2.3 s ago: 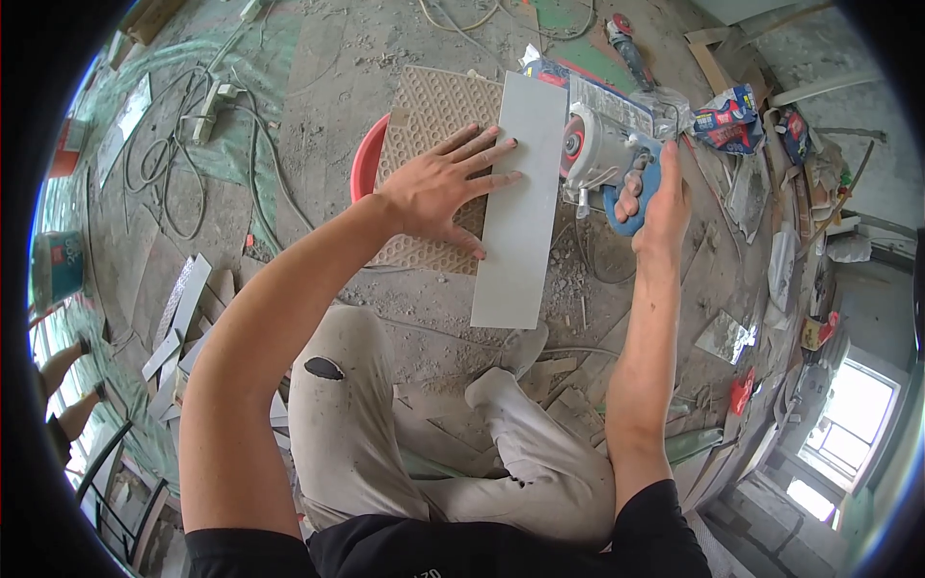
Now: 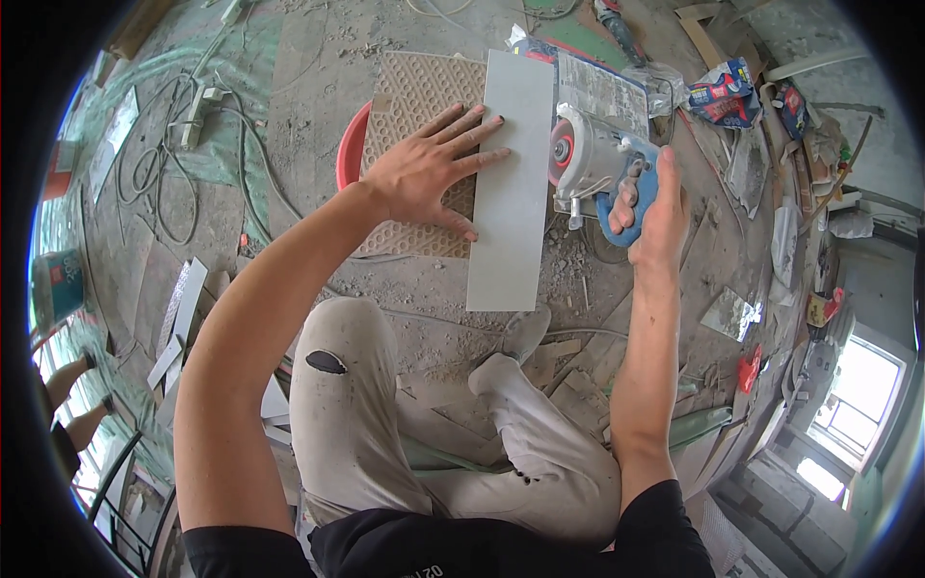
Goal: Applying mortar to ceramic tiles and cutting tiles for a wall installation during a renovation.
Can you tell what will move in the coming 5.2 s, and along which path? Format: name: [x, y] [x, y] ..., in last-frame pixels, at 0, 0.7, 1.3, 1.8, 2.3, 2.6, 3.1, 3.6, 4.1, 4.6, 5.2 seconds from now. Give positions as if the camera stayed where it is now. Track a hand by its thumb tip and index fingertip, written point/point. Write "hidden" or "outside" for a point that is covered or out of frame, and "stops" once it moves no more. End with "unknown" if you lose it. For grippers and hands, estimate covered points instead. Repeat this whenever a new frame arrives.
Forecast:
handheld tile saw with blue handle: [604, 166] [602, 172] [602, 177] [601, 180] [600, 183] [600, 184] [600, 189] [600, 196] [600, 201] [601, 208] [599, 213]

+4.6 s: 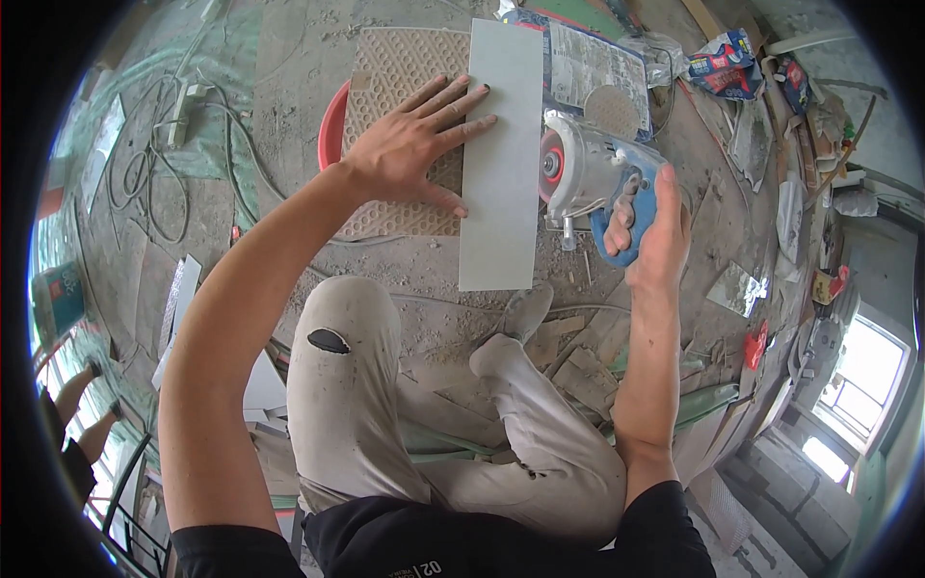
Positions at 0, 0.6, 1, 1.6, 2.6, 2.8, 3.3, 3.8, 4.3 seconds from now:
handheld tile saw with blue handle: [598, 178] [597, 183] [597, 187] hidden [596, 208] [595, 209] [594, 215] [593, 221] [593, 228]

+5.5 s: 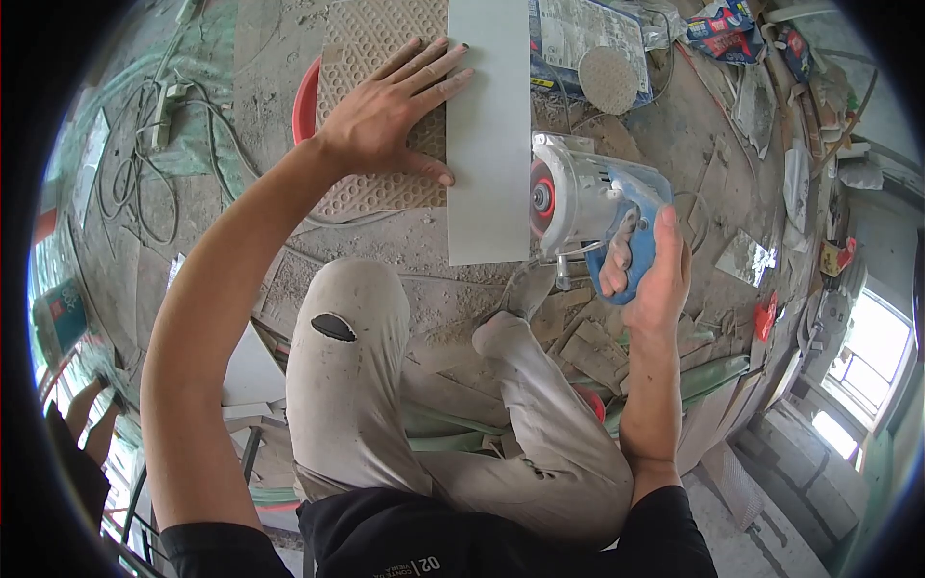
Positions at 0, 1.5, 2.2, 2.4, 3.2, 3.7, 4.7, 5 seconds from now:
handheld tile saw with blue handle: [594, 207] [597, 224] [594, 226] [596, 226] [597, 236] [595, 244] stops
right hand: [677, 205]/[626, 213] [674, 228]/[625, 237] [671, 234]/[623, 242] [673, 235]/[625, 244] [676, 245]/[623, 253] [670, 251]/[619, 237] [662, 258]/[613, 246] [659, 257]/[612, 252]

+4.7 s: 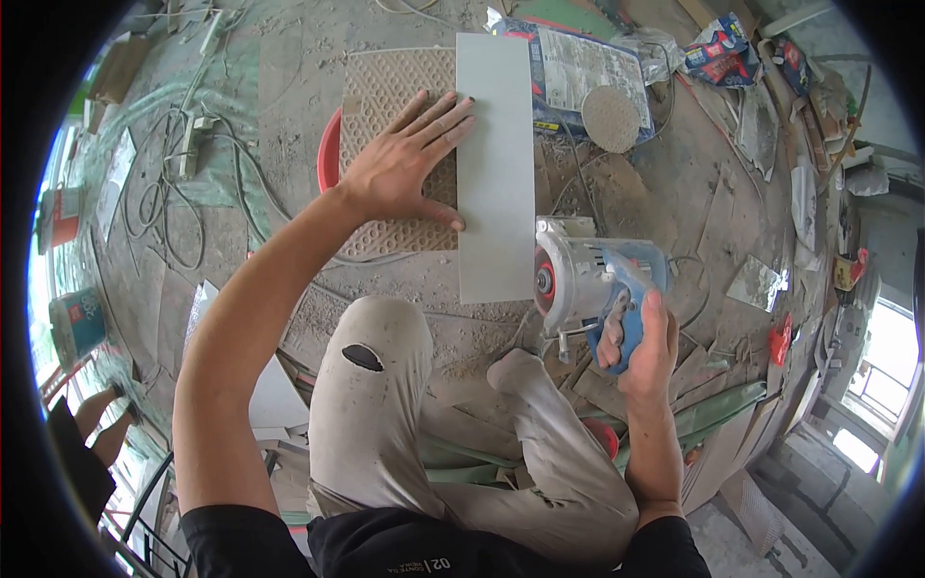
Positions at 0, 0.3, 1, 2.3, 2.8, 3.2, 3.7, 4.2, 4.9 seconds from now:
handheld tile saw with blue handle: [596, 286] [598, 282] [604, 178] [583, 95] [581, 87] [580, 78] [580, 65] [579, 56] [577, 45]
right hand: [660, 289]/[614, 280] [656, 288]/[614, 285] [659, 180]/[618, 185] [657, 93]/[626, 125] [656, 88]/[623, 113] [655, 79]/[622, 105] [654, 66]/[624, 94] unknown

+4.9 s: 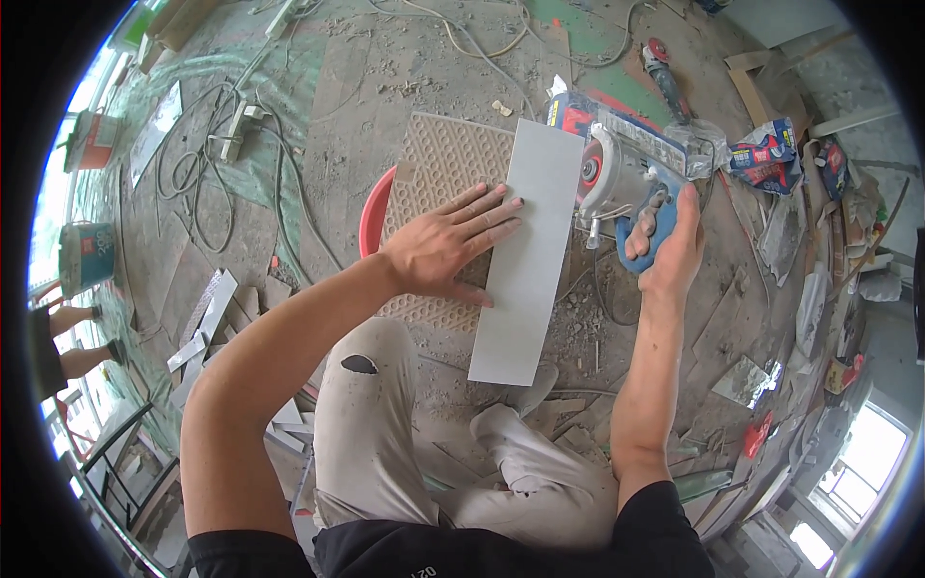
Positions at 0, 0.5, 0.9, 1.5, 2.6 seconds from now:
handheld tile saw with blue handle: [627, 186] [625, 177] [677, 208] [698, 368] [686, 354]
long light grey ceramic tile: [530, 253] [525, 253] [522, 255] [511, 249] [528, 251]
left hand: [487, 306]/[518, 217] [482, 306]/[514, 220] [477, 304]/[513, 219] [468, 290]/[499, 212] [487, 286]/[515, 211]
right hand: [694, 186]/[659, 205] [691, 175]/[656, 191] [744, 226]/[700, 221] [696, 399]/[690, 385] [536, 347]/[528, 337]

